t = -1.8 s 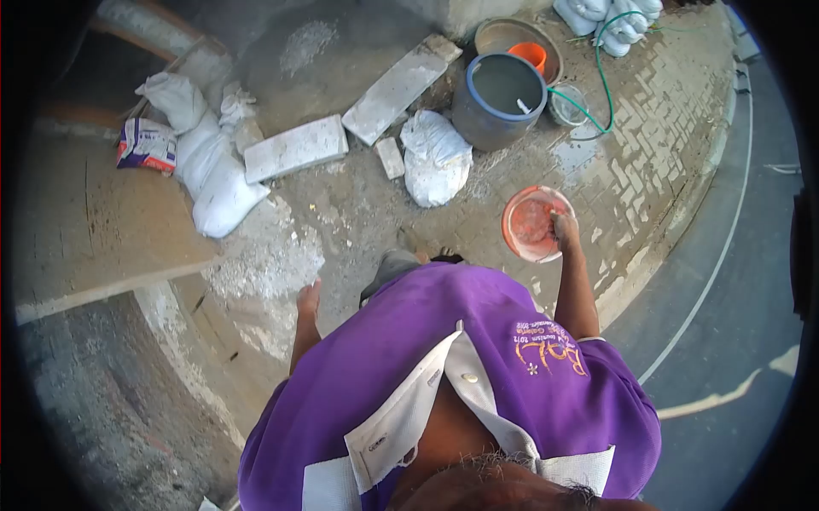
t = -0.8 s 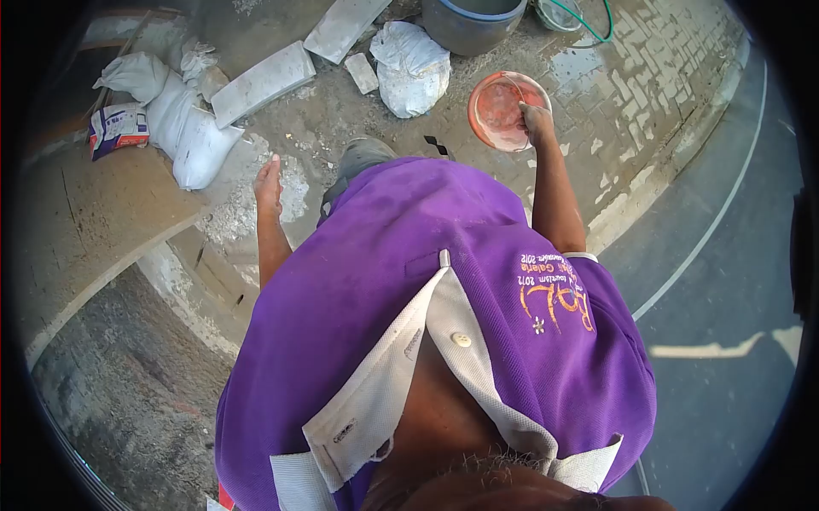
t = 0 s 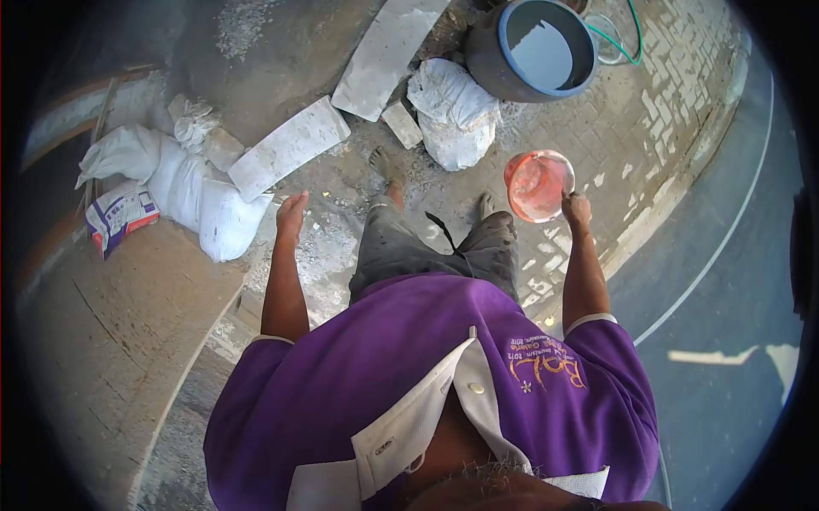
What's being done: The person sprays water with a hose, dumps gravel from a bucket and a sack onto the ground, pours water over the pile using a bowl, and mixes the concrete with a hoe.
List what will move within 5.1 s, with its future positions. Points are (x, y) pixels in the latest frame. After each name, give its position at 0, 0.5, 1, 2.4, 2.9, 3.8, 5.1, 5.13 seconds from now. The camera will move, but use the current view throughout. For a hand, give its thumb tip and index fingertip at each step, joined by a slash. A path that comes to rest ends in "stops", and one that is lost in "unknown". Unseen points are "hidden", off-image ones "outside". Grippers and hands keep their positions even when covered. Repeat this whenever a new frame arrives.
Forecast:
cement-stained red bucket: (539, 185) (528, 153) (526, 136) stops
left hand: (305, 193)/(300, 197) (418, 117)/(402, 117) (419, 98)/(405, 100) (438, 71)/(438, 74) (453, 83)/(444, 81) (434, 131)/(429, 135) (440, 149)/(439, 150) (439, 149)/(439, 151)
right hand: (563, 190)/(568, 198) (536, 149)/(540, 153) (503, 123)/(509, 115) (469, 86)/(470, 79) (449, 94)/(452, 80) (447, 80)/(451, 85) (470, 108)/(469, 110) (470, 109)/(469, 111)

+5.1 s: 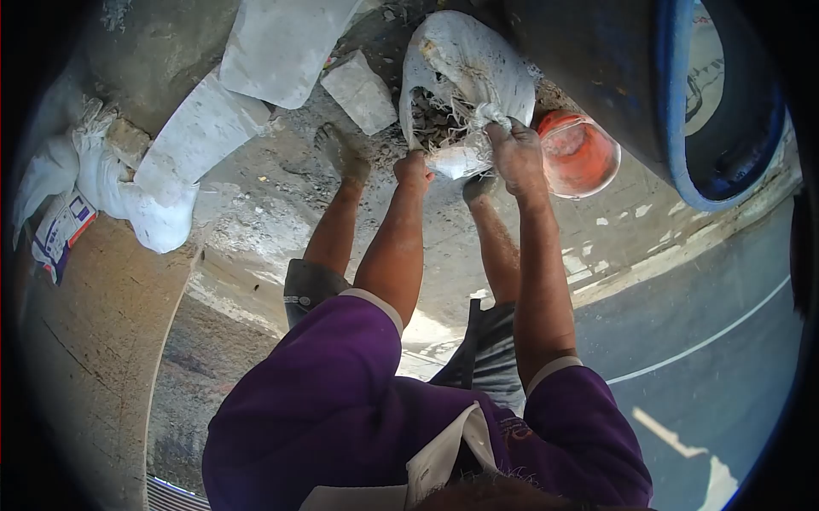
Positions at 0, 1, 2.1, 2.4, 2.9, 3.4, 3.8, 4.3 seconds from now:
frayed white gravel sack: (466, 96) (462, 118) (208, 424) (171, 431) (102, 309) (123, 38) outside outside
left hand: (421, 148)/(421, 150) (440, 180)/(436, 162) (231, 372)/(215, 356) (200, 362)/(182, 313) (206, 305)/(203, 274) (156, 123)/(162, 110) (155, 57)/(167, 51) (179, 44)/(188, 41)
right hand: (492, 126)/(488, 121) (523, 159)/(517, 163) outside unknown

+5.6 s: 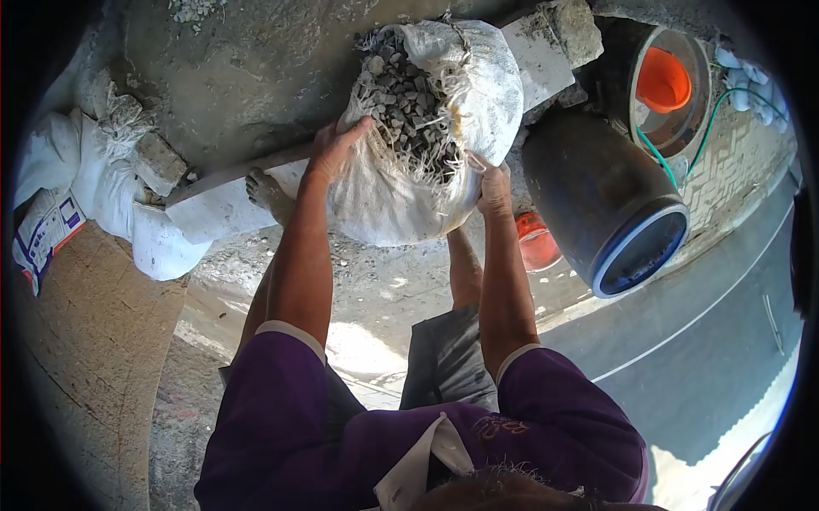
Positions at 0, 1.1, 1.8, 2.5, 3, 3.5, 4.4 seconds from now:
frayed white gravel sack: (425, 130) (428, 114) (411, 113) (408, 113) (405, 110) (377, 103) (388, 122)
left hand: (366, 121)/(361, 119) (363, 83)/(372, 81) (381, 94)/(381, 85) (314, 93)/(352, 86) (339, 72)/(363, 81) (273, 81)/(306, 66) (332, 69)/(335, 63)
right hand: (470, 155)/(471, 146) (529, 89)/(506, 87) (442, 61)/(452, 68) (478, 77)/(476, 79) (426, 19)/(426, 31) outside (468, 78)/(438, 80)

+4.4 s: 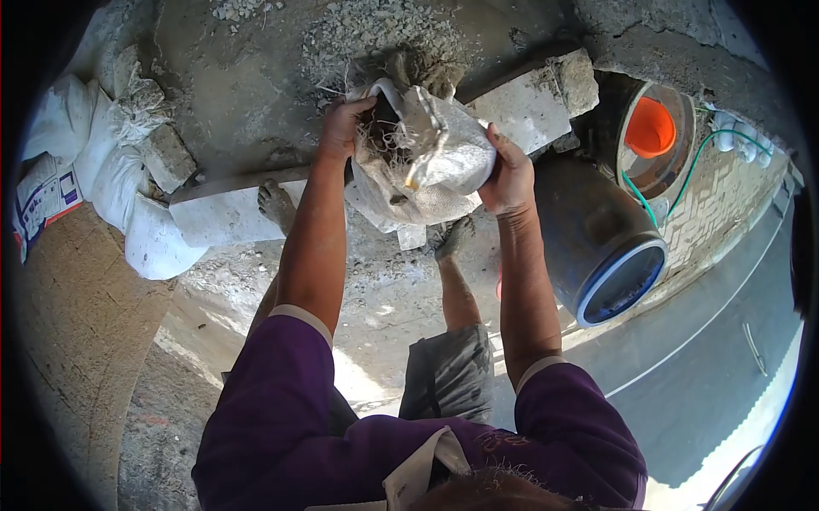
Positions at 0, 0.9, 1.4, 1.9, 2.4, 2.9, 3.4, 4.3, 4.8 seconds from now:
frayed white gravel sack: (420, 153) (406, 132) (400, 125) (418, 119) (431, 148) (432, 147) (433, 146) (407, 148) (398, 149)
left hand: (371, 98)/(373, 93) (338, 113)/(342, 103) (341, 95)/(335, 100) (336, 101)/(349, 111) (359, 112)/(384, 124) (357, 105)/(385, 116) (362, 106)/(385, 111) (340, 128)/(361, 123) (340, 120)/(360, 122)
right hand: (497, 126)/(471, 124) (444, 37)/(430, 44) outside (526, 12)/(502, 13) (534, 155)/(517, 151) (495, 137)/(482, 136) (485, 122)/(473, 116) (472, 108)/(459, 96) (442, 108)/(439, 104)

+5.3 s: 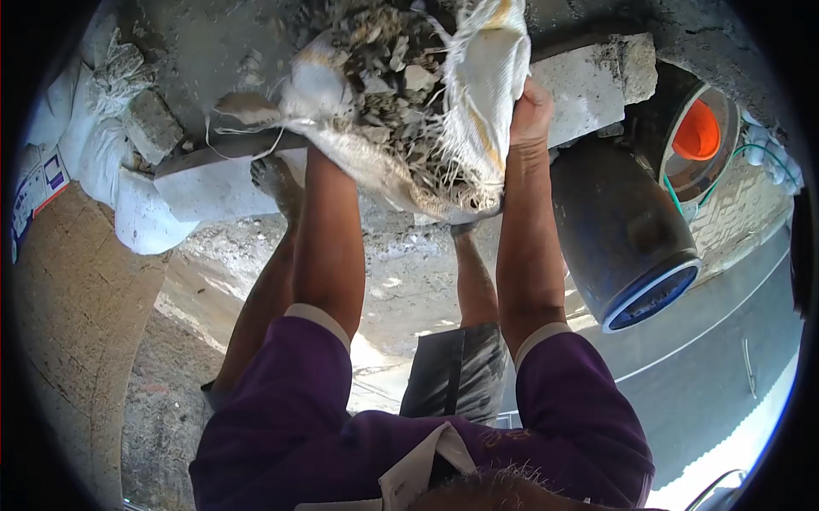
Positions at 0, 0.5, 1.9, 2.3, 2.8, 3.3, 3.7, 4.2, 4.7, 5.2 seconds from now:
frayed white gravel sack: (409, 112) (399, 103) (455, 190) (457, 244) (430, 276) (464, 305) (487, 211) (498, 228) stops
left hand: (315, 58)/(349, 38) (302, 65)/(339, 43) (412, 327)/(408, 304) (435, 454)/(424, 432) (404, 433)/(402, 427) (441, 421)/(437, 411) (471, 333)/(451, 311) (315, 397)/(304, 392) (409, 436)/(391, 420) (573, 385)/(569, 369)
right hand: (514, 77)/(486, 60) (547, 92)/(516, 45) (656, 395)/(651, 386) (624, 458)/(616, 460) (533, 429)/(521, 424) (551, 439)/(548, 438) (533, 356)/(530, 346) (528, 417)/(530, 411) (623, 350)/(633, 335) (661, 313)/(652, 324)

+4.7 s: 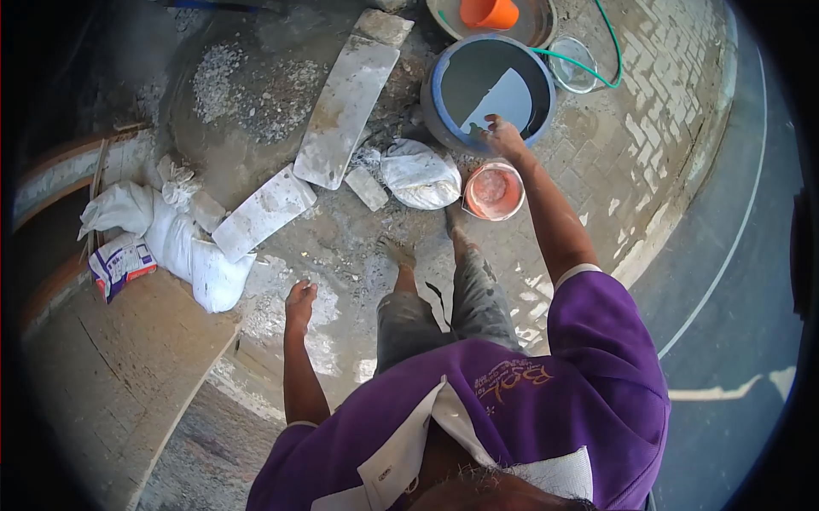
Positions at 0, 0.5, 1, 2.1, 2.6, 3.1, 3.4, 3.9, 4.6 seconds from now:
left hand: (315, 286)/(309, 282) (407, 168)/(404, 165) (460, 76)/(463, 85) (364, 384)/(366, 388) (314, 376)/(327, 378) (403, 391)/(395, 391) (430, 393)/(422, 393) (443, 364)/(428, 366) (438, 365)/(436, 366)
right hand: (482, 131)/(488, 119) (478, 82)/(479, 94) (480, 63)/(486, 56) (582, 214)/(582, 207) (547, 206)/(545, 196) (597, 307)/(601, 306) (615, 280)/(616, 273) (675, 240)/(671, 225) (580, 220)/(580, 205)

